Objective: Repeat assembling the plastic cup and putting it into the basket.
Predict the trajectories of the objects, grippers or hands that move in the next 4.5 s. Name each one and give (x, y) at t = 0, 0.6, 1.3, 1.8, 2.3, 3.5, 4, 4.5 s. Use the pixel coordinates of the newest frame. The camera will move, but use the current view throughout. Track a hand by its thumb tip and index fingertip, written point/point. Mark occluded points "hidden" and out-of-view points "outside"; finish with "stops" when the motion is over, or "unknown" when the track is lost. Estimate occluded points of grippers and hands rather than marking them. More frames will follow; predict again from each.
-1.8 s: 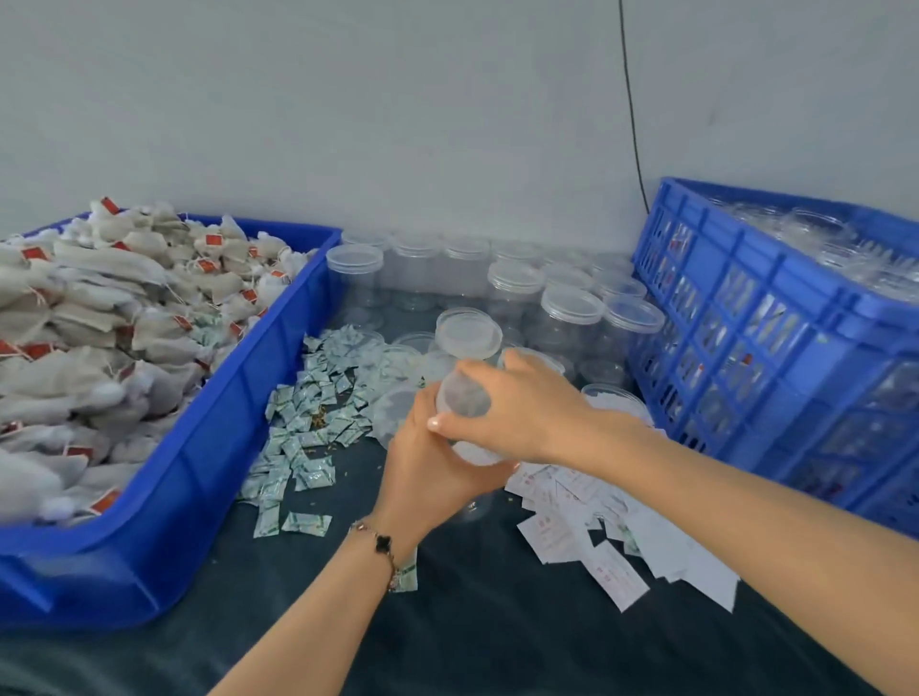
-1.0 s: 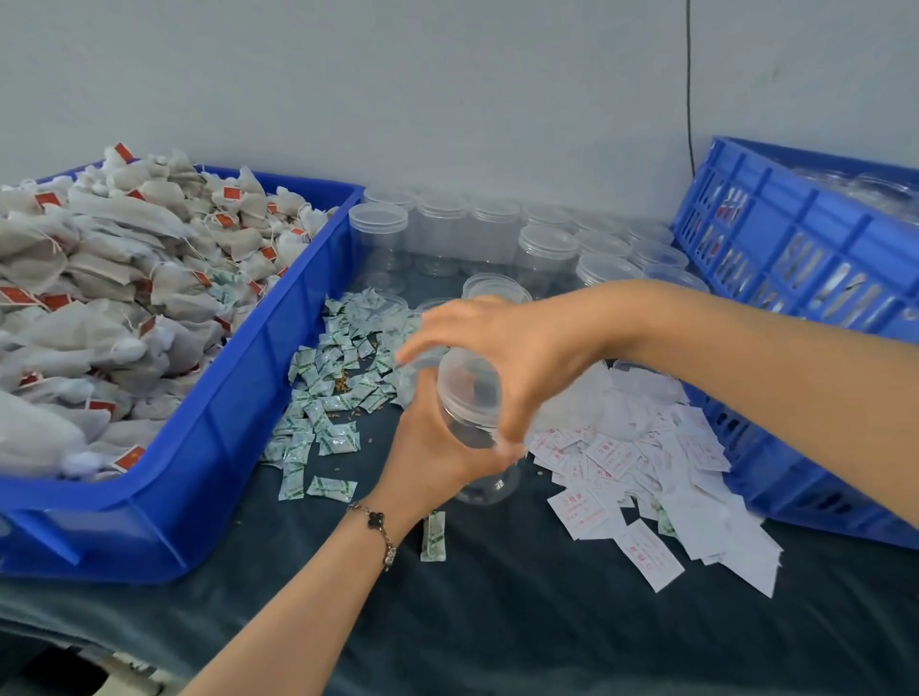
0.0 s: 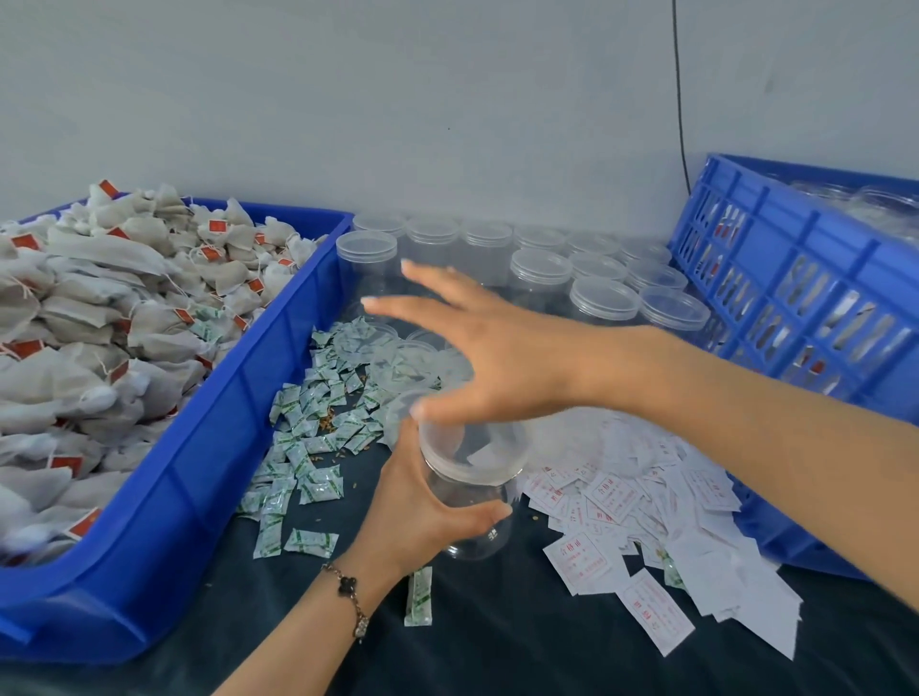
clear plastic cup: (471, 498) (474, 476) (344, 342) (333, 354) (333, 375) hidden hidden hidden
translucent round lid: (474, 445) (486, 254) hidden hidden hidden hidden hidden hidden
left hand: (504, 510)/(460, 419) (506, 516)/(459, 423) (405, 370)/(314, 318) (377, 369)/(293, 324) (383, 383)/(291, 337) unknown
right hand: (397, 427)/(365, 312) (490, 331)/(476, 228) (529, 392)/(538, 327) (249, 239)/(211, 244) (178, 331)/(184, 333) unknown

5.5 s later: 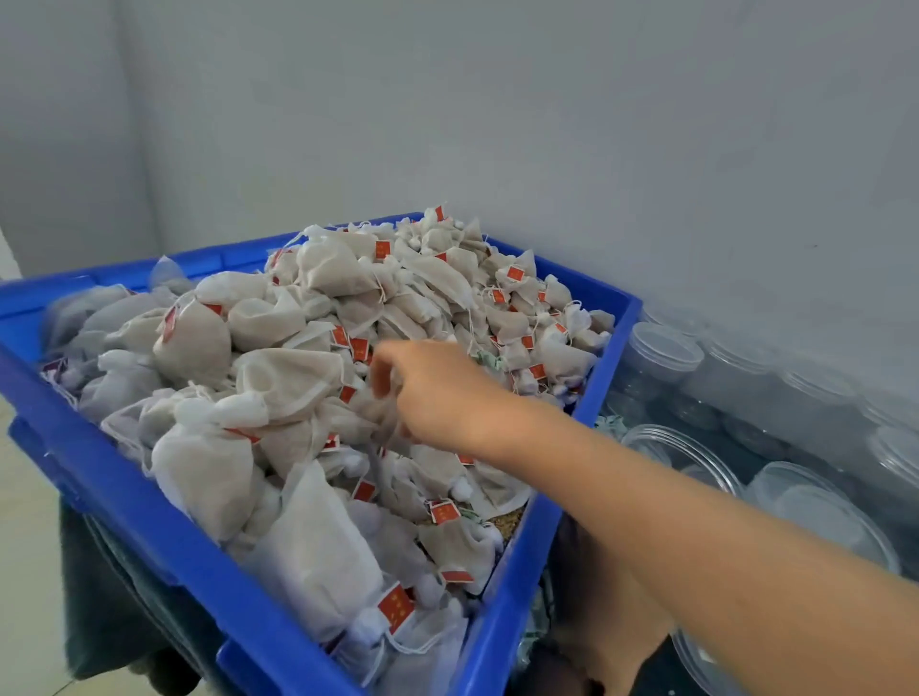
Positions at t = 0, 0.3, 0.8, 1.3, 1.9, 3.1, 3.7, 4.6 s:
clear plastic cup: hidden hidden hidden hidden (680, 499) (657, 496) (660, 499) (679, 517)
white tea bag with red tag: hidden hidden hidden hidden (625, 492) (589, 487) (592, 485) (577, 476)
small green and white sachet: hidden hidden hidden hidden hidden hidden (747, 429) (682, 534)

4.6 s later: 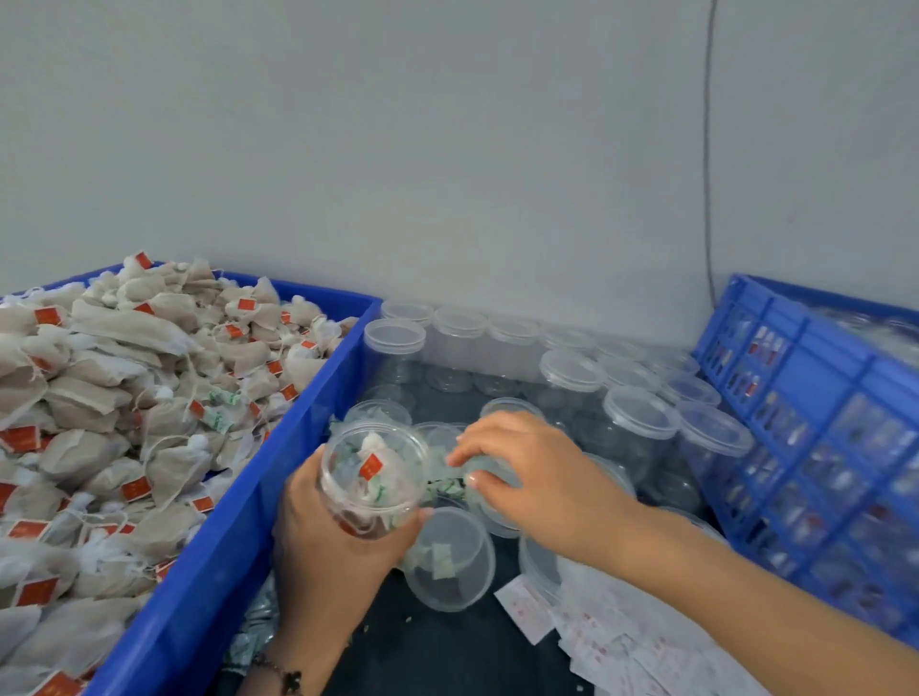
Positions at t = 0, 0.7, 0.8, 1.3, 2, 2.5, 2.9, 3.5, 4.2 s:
clear plastic cup: (373, 479) (671, 553) (712, 578) (765, 685) (752, 685) (750, 682) (757, 686) hidden outside
white tea bag with red tag: (376, 471) (659, 533) (697, 557) (756, 667) (741, 662) (740, 674) outside outside outside
small green and white sachet: (378, 492) (651, 554) (693, 582) outside (745, 695) (746, 693) outside outside hidden
white paper label with red print: hidden hidden hidden outside (788, 585) (801, 654) (767, 660) hidden outside
left hand: (434, 520)/(332, 450) (754, 632)/(597, 499) (803, 671)/(647, 531) outside/(707, 618) outside/(700, 620) outside/(718, 627) outside/(715, 619) outside outside
right hand: (482, 466)/(457, 461) (777, 645)/(739, 609) (770, 672)/(738, 636) outside (783, 559)/(796, 574) (837, 676)/(799, 663) outside/(779, 683) unknown

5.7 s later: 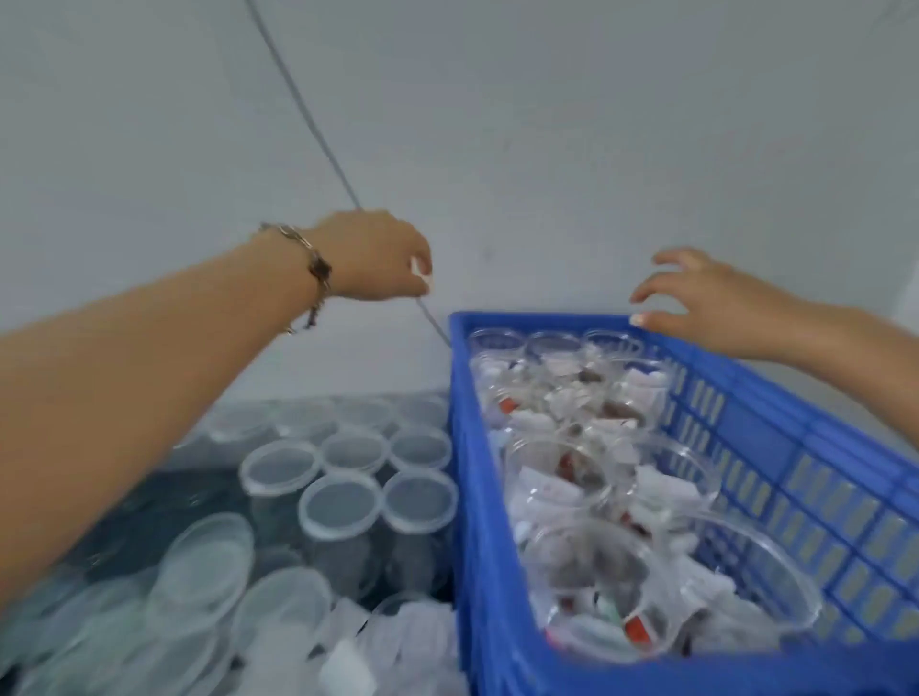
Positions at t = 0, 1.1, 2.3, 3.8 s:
clear plastic cup: (284, 502) (276, 496) outside outside
translucent round lid: (280, 466) (269, 468) outside outside
left hand: (431, 282)/(432, 271) (272, 522)/(232, 456) outside outside
right hand: (631, 322)/(631, 309) (244, 487)/(275, 453) outside outside

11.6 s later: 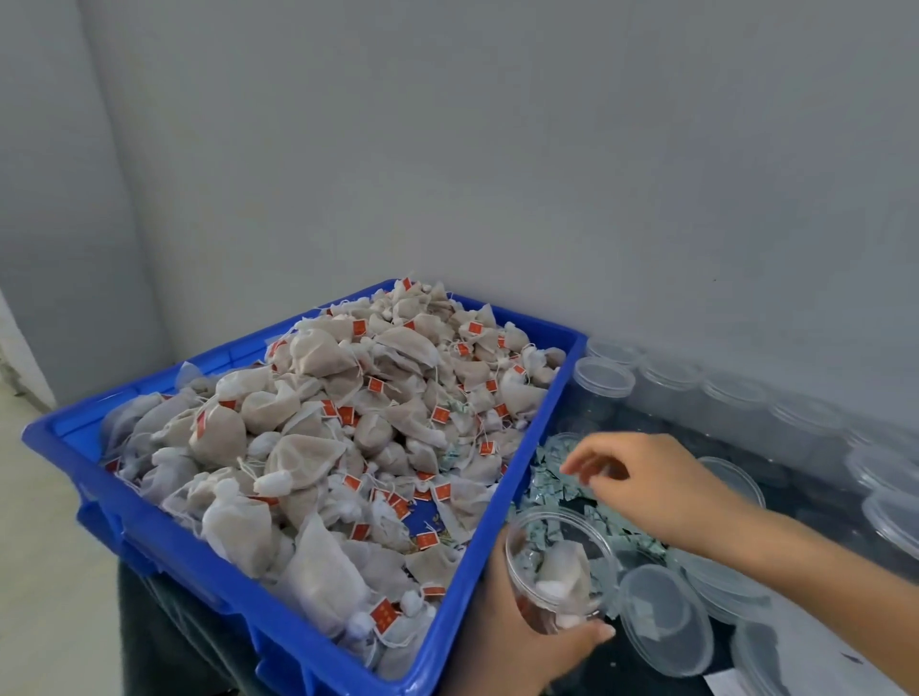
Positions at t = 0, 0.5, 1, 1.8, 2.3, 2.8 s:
clear plastic cup: (560, 574) (559, 573) (557, 573) (557, 580) (552, 586) (559, 601)
white tea bag with red tag: (416, 422) (404, 419) (517, 392) (552, 564) (554, 562) (584, 599)
right hand: (587, 478)/(558, 484) (418, 438)/(408, 435) (522, 399)/(515, 390) (555, 513)/(551, 506) (557, 546)/(546, 535) (550, 572)/(552, 585)

